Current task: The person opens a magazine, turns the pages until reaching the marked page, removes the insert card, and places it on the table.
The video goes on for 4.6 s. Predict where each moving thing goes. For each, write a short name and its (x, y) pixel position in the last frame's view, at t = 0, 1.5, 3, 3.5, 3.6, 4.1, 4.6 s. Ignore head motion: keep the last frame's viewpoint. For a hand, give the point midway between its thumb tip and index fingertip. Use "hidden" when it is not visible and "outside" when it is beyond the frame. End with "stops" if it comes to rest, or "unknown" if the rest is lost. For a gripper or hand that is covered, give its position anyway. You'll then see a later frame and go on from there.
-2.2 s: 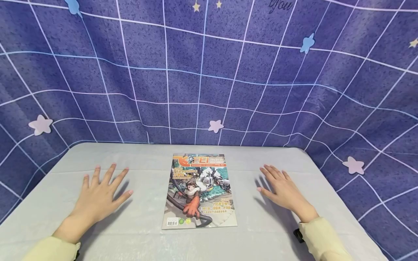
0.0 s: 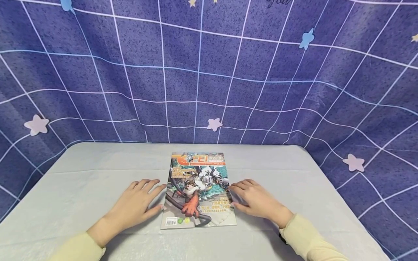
left hand: (161, 195) (177, 211) (180, 217) stops
right hand: (226, 196) (219, 214) (222, 215) (224, 215) (225, 215) (225, 212) (224, 207)

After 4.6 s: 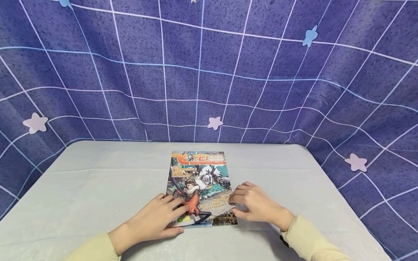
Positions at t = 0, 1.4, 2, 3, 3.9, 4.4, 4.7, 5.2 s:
left hand: (183, 218) (181, 212) (179, 210) (174, 201) (170, 199) (169, 200) stops
right hand: (225, 207) (226, 193) (229, 189) (223, 199) (221, 207) (221, 213) (222, 215) (222, 217)

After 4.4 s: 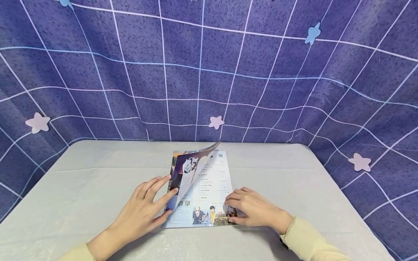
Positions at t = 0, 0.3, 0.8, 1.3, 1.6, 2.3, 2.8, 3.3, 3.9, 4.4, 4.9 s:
illustrated magazine: (199, 187) (197, 187) (195, 187) (192, 187) (190, 187) (185, 187) (181, 186) (175, 186) (167, 188) stops
left hand: (170, 200) (167, 200) (167, 200) (165, 200) (165, 201) (161, 202) (160, 200) (157, 201) (156, 208) (157, 210) (159, 212)
right hand: (222, 212) (223, 215) (223, 217) (224, 218) (224, 219) (227, 219) (228, 215) (227, 211) (226, 209) (226, 207) (224, 202)

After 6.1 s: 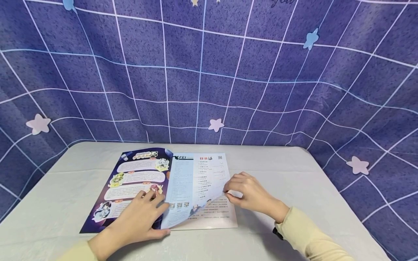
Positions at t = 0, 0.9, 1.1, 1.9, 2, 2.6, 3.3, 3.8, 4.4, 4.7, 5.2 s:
left hand: (166, 218) (167, 216) (167, 215) (166, 212) (166, 212) (166, 208) (164, 203) (165, 202) (166, 206) stops
right hand: (220, 194) (219, 192) (219, 192) (221, 182) (221, 182) (221, 185) (221, 196) (219, 207) (220, 214) (220, 217) (220, 219)

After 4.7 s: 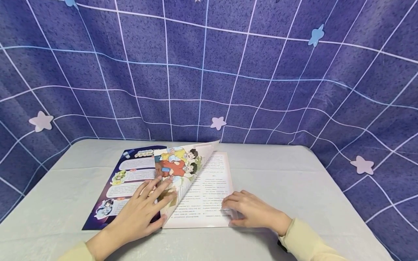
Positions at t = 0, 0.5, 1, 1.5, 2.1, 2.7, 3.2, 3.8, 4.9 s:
left hand: (167, 204) (167, 205) (166, 207) (166, 206) (167, 207) (167, 207) (165, 208) (165, 207) (163, 212)
right hand: (221, 216) (222, 218) (222, 221) (223, 220) (224, 218) (226, 215) (226, 213) (226, 210) (223, 200)

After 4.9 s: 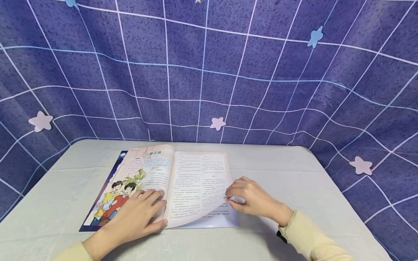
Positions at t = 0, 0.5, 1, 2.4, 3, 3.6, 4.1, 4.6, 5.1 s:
left hand: (162, 212) (163, 216) (165, 218) (167, 211) (167, 210) (166, 207) (163, 202) (161, 201) (166, 205)
right hand: (223, 200) (221, 196) (219, 194) (220, 186) (221, 188) (221, 197) (219, 204) (219, 210) (220, 214)

